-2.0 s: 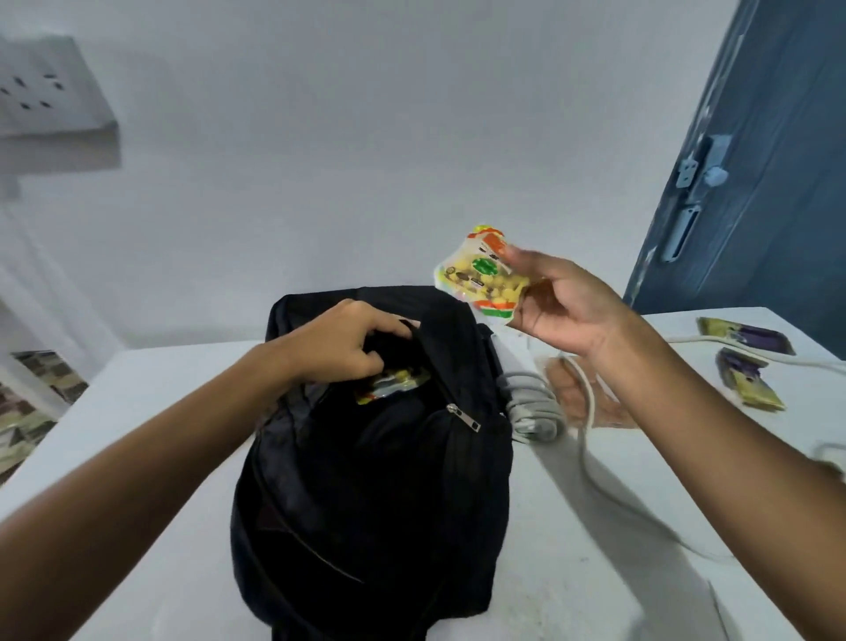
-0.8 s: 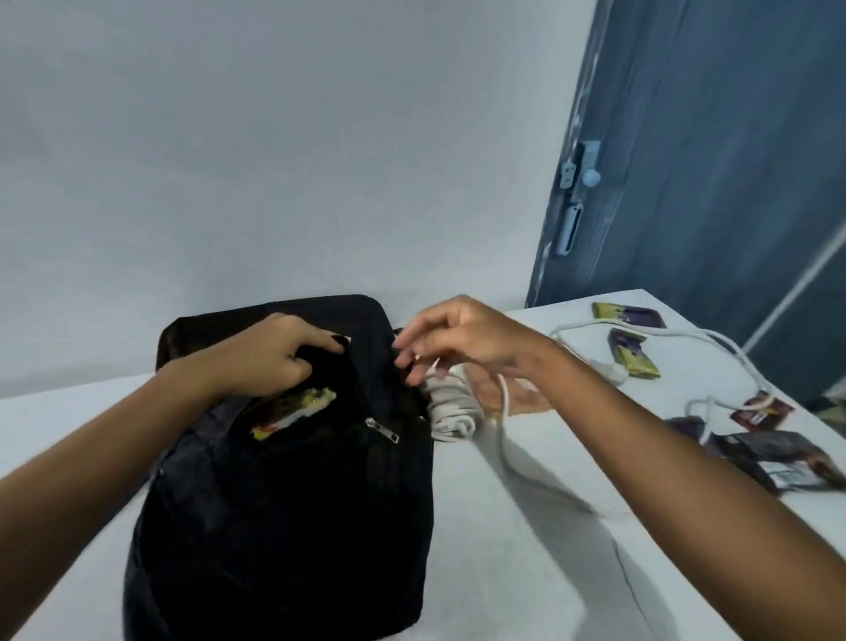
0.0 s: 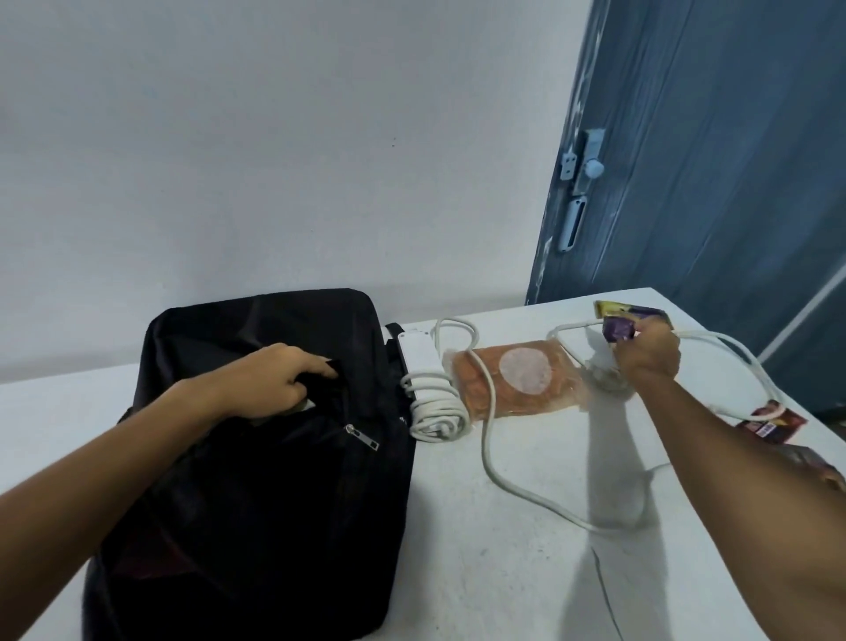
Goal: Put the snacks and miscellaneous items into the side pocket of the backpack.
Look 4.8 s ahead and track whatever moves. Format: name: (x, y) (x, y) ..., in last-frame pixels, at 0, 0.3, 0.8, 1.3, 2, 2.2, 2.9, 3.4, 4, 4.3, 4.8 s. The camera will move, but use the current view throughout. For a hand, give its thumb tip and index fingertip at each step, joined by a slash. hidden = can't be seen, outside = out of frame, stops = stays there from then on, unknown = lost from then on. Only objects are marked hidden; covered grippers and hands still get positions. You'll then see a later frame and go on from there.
black backpack: (258, 469) (264, 483) (241, 506) (240, 494) (263, 448) (265, 447) (284, 444) (244, 509) (227, 510) (241, 487) (262, 458)
purple and yellow snack packet: (624, 333) (455, 310) (161, 413) hidden hidden hidden hidden hidden hidden hidden hidden
brown and red snack packet: (813, 465) (813, 465) (813, 465) (813, 465) (813, 465) (825, 509) (655, 404) (214, 480) hidden hidden hidden
purple and yellow snack packet: (705, 486) (705, 486) (705, 486) (705, 486) (705, 486) (705, 486) (705, 486) (705, 486) (705, 486) (705, 486) (698, 458)
left hand: (289, 388)/(336, 374) (282, 394)/(332, 354) (152, 344)/(265, 310) (224, 366)/(296, 333) (313, 392)/(349, 371) (310, 393)/(348, 374) (316, 395)/(351, 376) (262, 370)/(325, 386) (183, 348)/(280, 326) (258, 355)/(320, 342) (311, 369)/(341, 381)
right hand: (624, 339)/(639, 334) (468, 325)/(460, 291) (216, 395)/(229, 384) (223, 464)/(203, 449) (699, 440)/(726, 424) (710, 463)/(726, 473) (661, 340)/(650, 337) (291, 442)/(277, 414) (227, 421)/(249, 393) (304, 384)/(280, 379) (681, 460)/(714, 448)

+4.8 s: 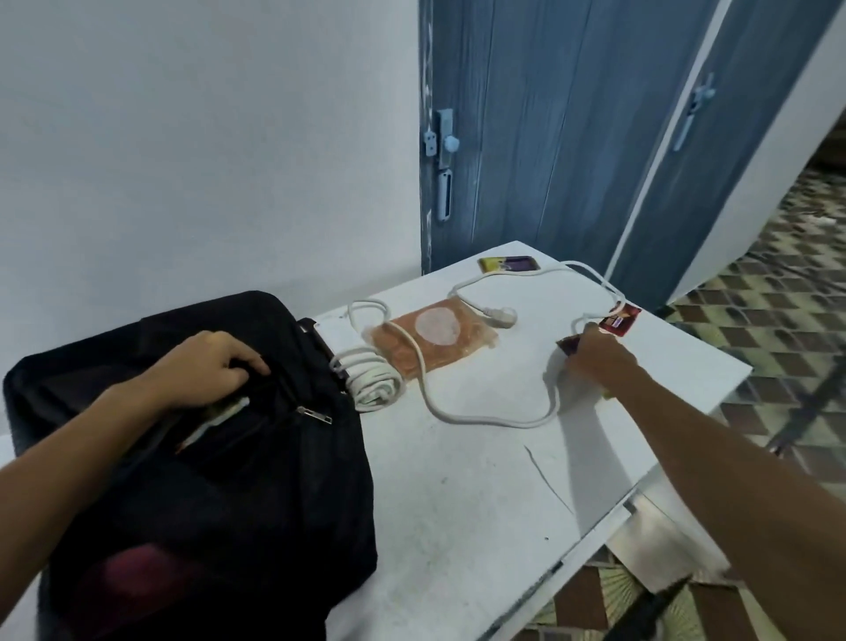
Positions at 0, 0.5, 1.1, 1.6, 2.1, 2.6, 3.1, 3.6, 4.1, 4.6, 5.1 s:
black backpack: (205, 476) (203, 480) (213, 512) (194, 525) (196, 479) (209, 468) (217, 477) (219, 508) (194, 516) (196, 463) (207, 465)
purple and yellow snack packet: (576, 352) (619, 338) (206, 469) hidden hidden hidden hidden hidden hidden hidden hidden
small red snack packet: (620, 319) (620, 319) (620, 319) (620, 319) (620, 319) (630, 314) (576, 274) (189, 403) hidden hidden hidden
purple and yellow snack packet: (509, 264) (509, 264) (509, 264) (509, 264) (509, 264) (509, 264) (509, 264) (509, 264) (509, 264) (509, 264) (491, 263)
left hand: (234, 375)/(271, 375) (231, 380)/(268, 378) (152, 371)/(240, 335) (109, 378)/(189, 329) (216, 380)/(257, 369) (236, 372)/(266, 376) (241, 382)/(271, 376) (132, 387)/(227, 332) (93, 391)/(189, 331) (212, 382)/(261, 379) (226, 373)/(267, 377)
right hand: (567, 361)/(585, 346) (608, 334)/(638, 331) (230, 453)/(201, 433) (119, 438)/(125, 420) (504, 290)/(491, 290) (608, 329)/(612, 332) (582, 262)/(578, 263) (229, 403)/(200, 409) (113, 449)/(124, 437) (429, 263)/(410, 267) (498, 261)/(492, 253)

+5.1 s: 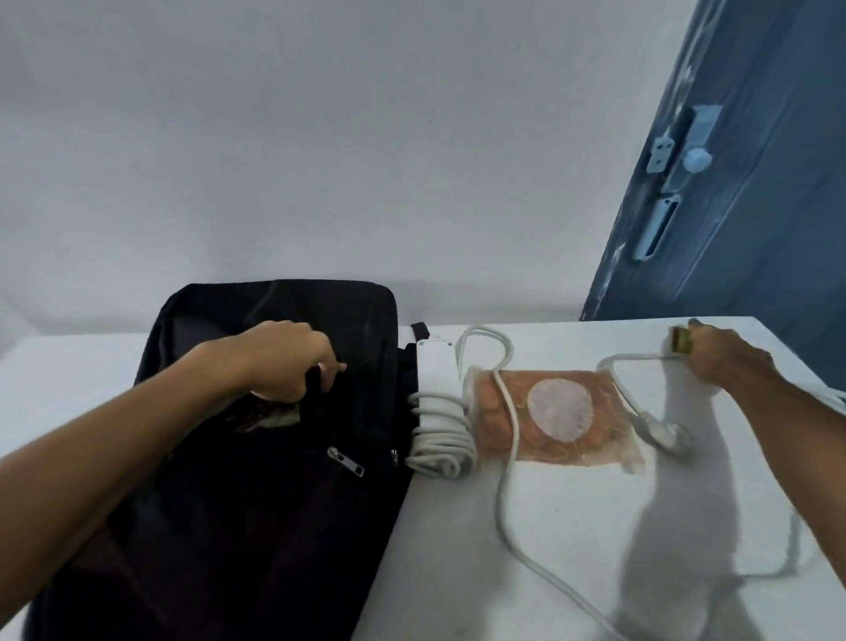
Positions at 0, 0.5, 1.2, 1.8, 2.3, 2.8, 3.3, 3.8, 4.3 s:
black backpack: (238, 463) (242, 474) (208, 514) (166, 538) (203, 516) (203, 523) (202, 526) (195, 528) (166, 545)
purple and yellow snack packet: (687, 340) (682, 331) (237, 434) (246, 406) (252, 384) (252, 384) (252, 384) (252, 384) hidden
clear bag of orange snacks: (555, 416) (555, 416) (555, 416) (555, 416) (555, 416) (565, 426) (599, 439) (352, 398) (158, 499)
left hand: (296, 373)/(335, 389) (285, 381)/(327, 395) (181, 347)/(286, 325) (132, 354)/(237, 324) (194, 340)/(274, 316) (183, 358)/(266, 329) (186, 363)/(267, 337) (173, 393)/(259, 349) (118, 370)/(236, 341)
right hand: (700, 343)/(696, 326) (700, 338)/(716, 317) (217, 417)/(216, 400) (173, 391)/(207, 362) (443, 343)/(424, 338) (550, 392)/(558, 387) (554, 406)/(570, 382) (349, 374)/(380, 354) (184, 414)/(220, 363)

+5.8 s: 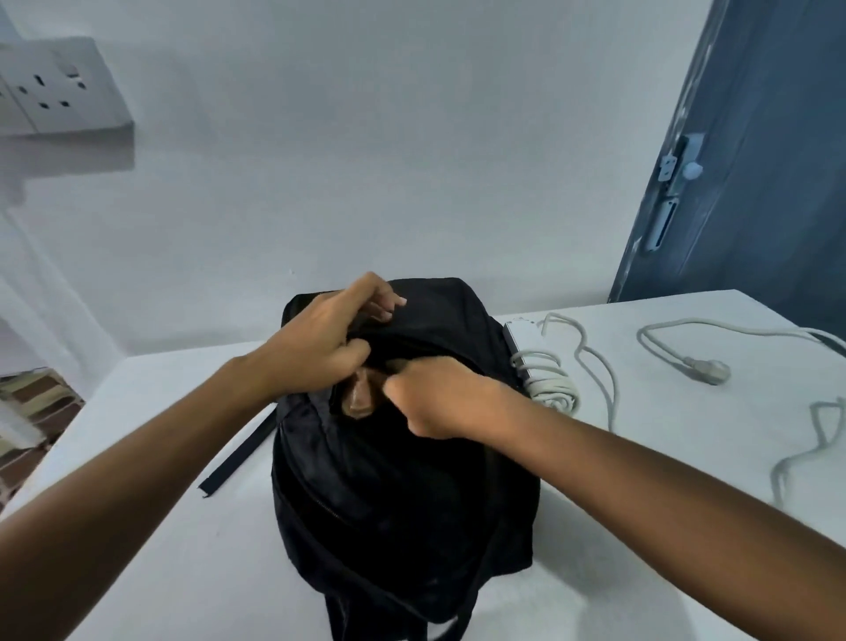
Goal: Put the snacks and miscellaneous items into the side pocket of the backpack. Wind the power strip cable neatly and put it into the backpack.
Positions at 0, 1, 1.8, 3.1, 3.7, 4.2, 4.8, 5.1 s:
black backpack: (403, 449) (423, 443) (418, 442) (402, 450) (412, 443) (401, 440) (408, 427) (408, 427)
clear bag of orange snacks: (362, 393) hidden hidden hidden hidden (411, 443) stops
white power strip with cable: (539, 366) (539, 366) (539, 366) (539, 366) (539, 366) (553, 367) (598, 398) (606, 390)
left hand: (351, 341)/(393, 310) (485, 417)/(474, 401) (495, 394)/(481, 401) (435, 405)/(437, 431) (422, 430)/(425, 407) (525, 448)/(508, 397) (588, 400)/(551, 382) (648, 449)/(584, 367)
right hand: (402, 399)/(383, 389) (508, 399)/(503, 413) (515, 382)/(500, 377) (435, 430)/(453, 409) (524, 377)/(547, 391) (530, 386)/(537, 352) (581, 384)/(594, 377) (627, 386)/(603, 390)

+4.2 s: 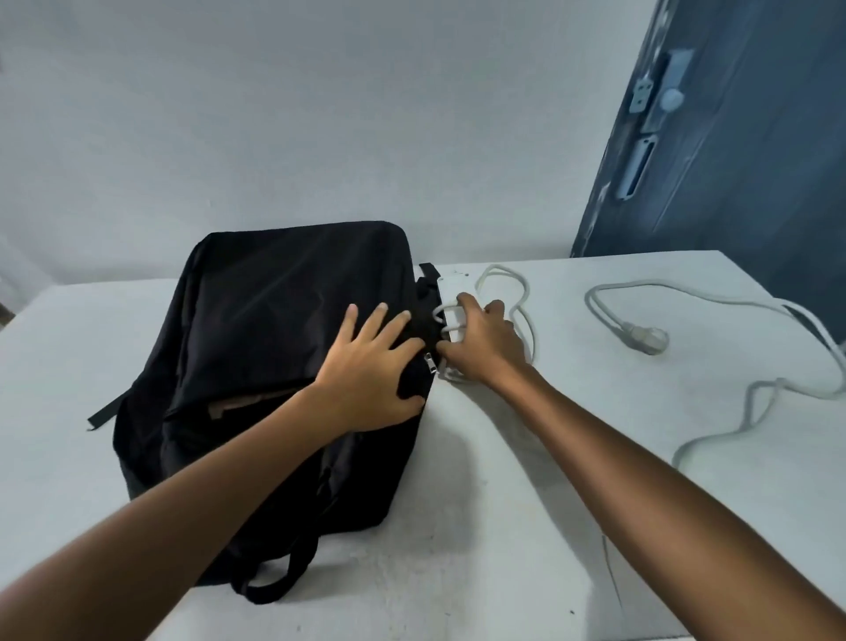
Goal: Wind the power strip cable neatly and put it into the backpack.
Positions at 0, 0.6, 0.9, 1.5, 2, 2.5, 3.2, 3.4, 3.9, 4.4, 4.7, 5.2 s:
black backpack: (278, 390) (300, 376) stops
white power strip with cable: (463, 324) (495, 362) (505, 354) (521, 292) (535, 239) (526, 229) (529, 178) (512, 168) (496, 174) (535, 210) (558, 112) (518, 131)
left hand: (413, 407)/(411, 353) (477, 363)/(451, 340) (547, 418)/(501, 327) (507, 296)/(516, 286) (500, 229)/(515, 228) (467, 168)/(462, 241) (510, 176)/(478, 179) (497, 143)/(463, 151) (486, 136)/(456, 129) (513, 160)/(492, 152) (611, 51)/(515, 120) (500, 147)/(476, 117)
right hand: (439, 343)/(457, 306) (487, 345)/(509, 337) (539, 350)/(513, 352) (559, 284)/(532, 233) (549, 238)/(508, 234) (521, 244)/(496, 240) (517, 219)/(507, 215) (520, 232)/(499, 206) (520, 291)/(494, 271) (628, 118)/(613, 112) (539, 149)/(559, 136) (520, 185)/(493, 172)

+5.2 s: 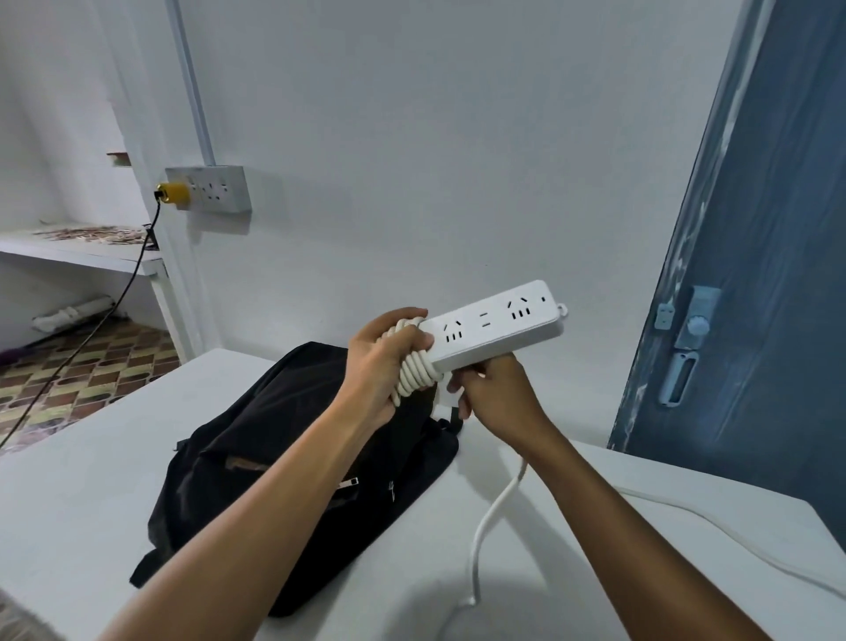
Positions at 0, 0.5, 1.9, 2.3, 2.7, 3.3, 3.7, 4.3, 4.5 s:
white power strip with cable: (465, 333) (433, 310) (470, 348) (414, 322) (451, 404) (472, 347) (481, 347) (463, 347) (433, 302)
left hand: (431, 343)/(430, 319) (408, 315)/(402, 292) (451, 346)/(445, 317) (404, 324)/(392, 299) (421, 387)/(433, 359) (441, 342)/(440, 324) (482, 348)/(474, 298) (460, 375)/(453, 334) (441, 325)/(419, 293)
right hand: (464, 369)/(445, 356) (453, 393)/(461, 360) (474, 348)/(482, 351) (420, 419)/(405, 399) (471, 339)/(468, 335) (439, 366)/(447, 346) (452, 358)/(454, 353) (475, 388)/(448, 363) (479, 408)/(462, 411)

